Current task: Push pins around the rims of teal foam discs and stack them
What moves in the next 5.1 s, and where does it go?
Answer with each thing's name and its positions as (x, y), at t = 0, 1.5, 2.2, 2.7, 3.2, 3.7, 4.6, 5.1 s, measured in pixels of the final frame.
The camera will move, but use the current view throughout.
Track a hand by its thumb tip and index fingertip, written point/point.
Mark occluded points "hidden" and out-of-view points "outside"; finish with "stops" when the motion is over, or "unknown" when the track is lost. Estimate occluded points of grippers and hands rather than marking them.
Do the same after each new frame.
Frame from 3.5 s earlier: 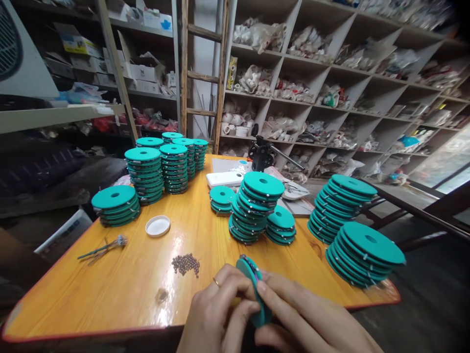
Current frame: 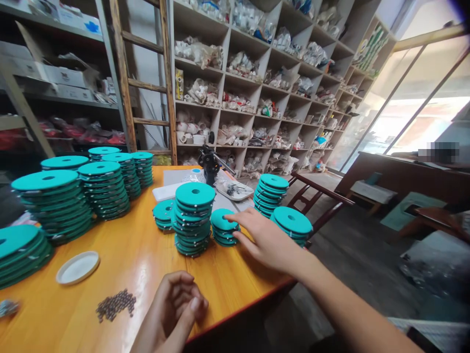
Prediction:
teal foam disc: (224, 220) (179, 297) (178, 295) (183, 292) (183, 291) (183, 292) (180, 295) (185, 297)
left hand: (196, 291)/(196, 286) (119, 352)/outside (94, 323)/(93, 336) (155, 324)/(156, 332) (156, 327)/(146, 324) (153, 334)/(146, 334) (150, 330)/(124, 350) (173, 322)/(181, 330)
right hand: (239, 231)/(230, 220) (160, 338)/(145, 351) (161, 331)/(152, 348) (171, 325)/(172, 347) (171, 327)/(168, 348) (171, 326)/(170, 349) (167, 335)/(148, 336) (186, 307)/(182, 319)

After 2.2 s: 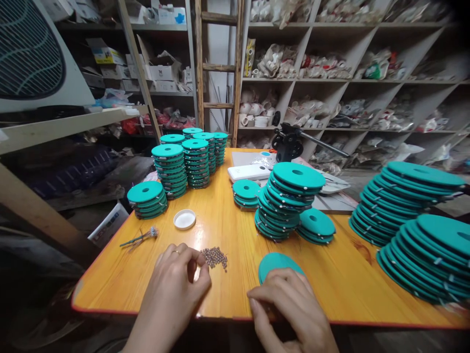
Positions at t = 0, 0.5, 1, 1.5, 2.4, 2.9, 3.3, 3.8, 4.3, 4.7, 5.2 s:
teal foam disc: (281, 275) (283, 273) (283, 273) (283, 274) (285, 276) (284, 278) (283, 278) (283, 278) (285, 276) (286, 283) (283, 279)
left hand: (201, 263)/(200, 272) (257, 290)/(255, 296) (259, 293)/(245, 285) (254, 297)/(245, 293) (254, 293)/(234, 299) (272, 296)/(279, 307) (267, 294)/(274, 304) (269, 295)/(276, 305) (265, 297)/(274, 313) (259, 306)/(271, 319) (272, 300)/(290, 310)
right hand: (261, 298)/(256, 309) (271, 298)/(275, 319) (271, 300)/(273, 318) (272, 299)/(275, 321) (272, 306)/(260, 300) (286, 288)/(285, 299) (288, 297)/(288, 305) (286, 300)/(283, 306) (290, 302)/(273, 300) (305, 315)/(308, 274) (304, 312)/(305, 270)

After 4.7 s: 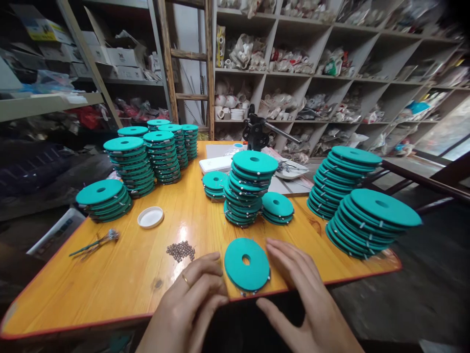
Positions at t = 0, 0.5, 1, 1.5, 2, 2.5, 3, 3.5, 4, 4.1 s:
teal foam disc: (247, 264) (242, 261) (243, 275) (244, 291) (245, 293) (245, 295) (247, 299) (246, 293) stops
left hand: (219, 290)/(229, 299) (230, 282)/(246, 288) (235, 256)/(249, 265) (237, 256)/(251, 268) (234, 257)/(252, 265) (235, 258)/(251, 270) (235, 262)/(255, 268) (239, 283)/(245, 291) (236, 284)/(241, 291) (234, 284)/(242, 288)
right hand: (262, 289)/(264, 253) (259, 286)/(258, 250) (250, 291)/(251, 241) (257, 265)/(245, 266) (268, 268)/(253, 262) (273, 278)/(254, 275) (257, 304)/(245, 267) (255, 329)/(241, 263) (257, 322)/(242, 273) (255, 327)/(243, 272)

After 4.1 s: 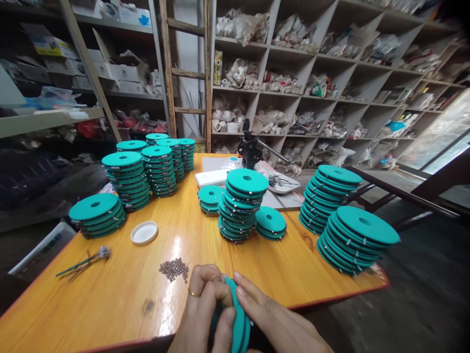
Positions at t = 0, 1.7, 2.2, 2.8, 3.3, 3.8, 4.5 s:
teal foam disc: (236, 315) (369, 214) (370, 219) stops
teal foam disc: (270, 220) (270, 220) (270, 220) (290, 241) (244, 280) (230, 282) (231, 279)
right hand: outside/(237, 293) (375, 234)/(364, 214) (315, 243)/(300, 223) (288, 259)/(276, 241) (259, 303)/(240, 286) (216, 306)/(208, 319) (218, 304)/(211, 314)

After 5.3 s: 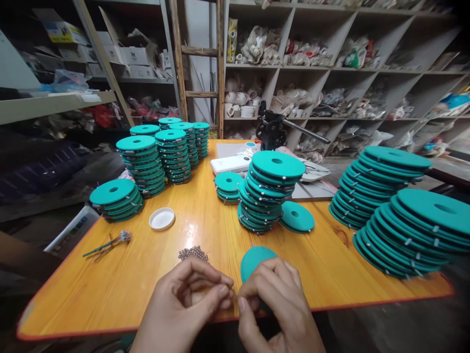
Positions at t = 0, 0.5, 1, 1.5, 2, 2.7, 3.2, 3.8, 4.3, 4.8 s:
left hand: (231, 283)/(219, 287) (230, 287)/(230, 291) (232, 285)/(225, 285) (235, 287)/(225, 286) (238, 284)/(225, 283) (233, 293)/(233, 301) (223, 285)/(211, 302) (247, 294)/(257, 302) (246, 293)/(252, 306) (243, 294)/(251, 306)
right hand: (249, 291)/(248, 311) (251, 300)/(249, 315) (250, 297)/(250, 313) (251, 297)/(251, 314) (249, 297)/(249, 314) (250, 297)/(248, 311) (251, 301)/(238, 298) (259, 292)/(254, 299) (269, 293)/(267, 310) (267, 296)/(265, 312)

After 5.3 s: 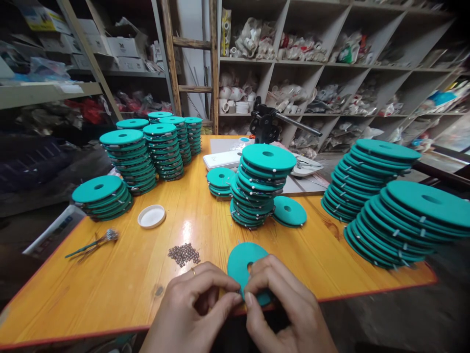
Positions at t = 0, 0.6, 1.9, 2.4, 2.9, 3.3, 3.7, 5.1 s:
teal foam disc: (250, 270) (250, 270) (247, 269) (237, 276) (230, 280) stops
left hand: (234, 292)/(241, 304) (233, 292)/(239, 305) (236, 300)/(247, 312) (226, 275)/(238, 293) (218, 266)/(223, 284) (217, 266)/(220, 286) (218, 267)/(222, 287) (223, 283)/(223, 306)
right hand: (256, 293)/(256, 307) (255, 290)/(249, 308) (263, 292)/(263, 252) (274, 289)/(242, 274) (259, 287)/(239, 270) (254, 288)/(239, 276) (265, 293)/(240, 274) (236, 283)/(251, 291)

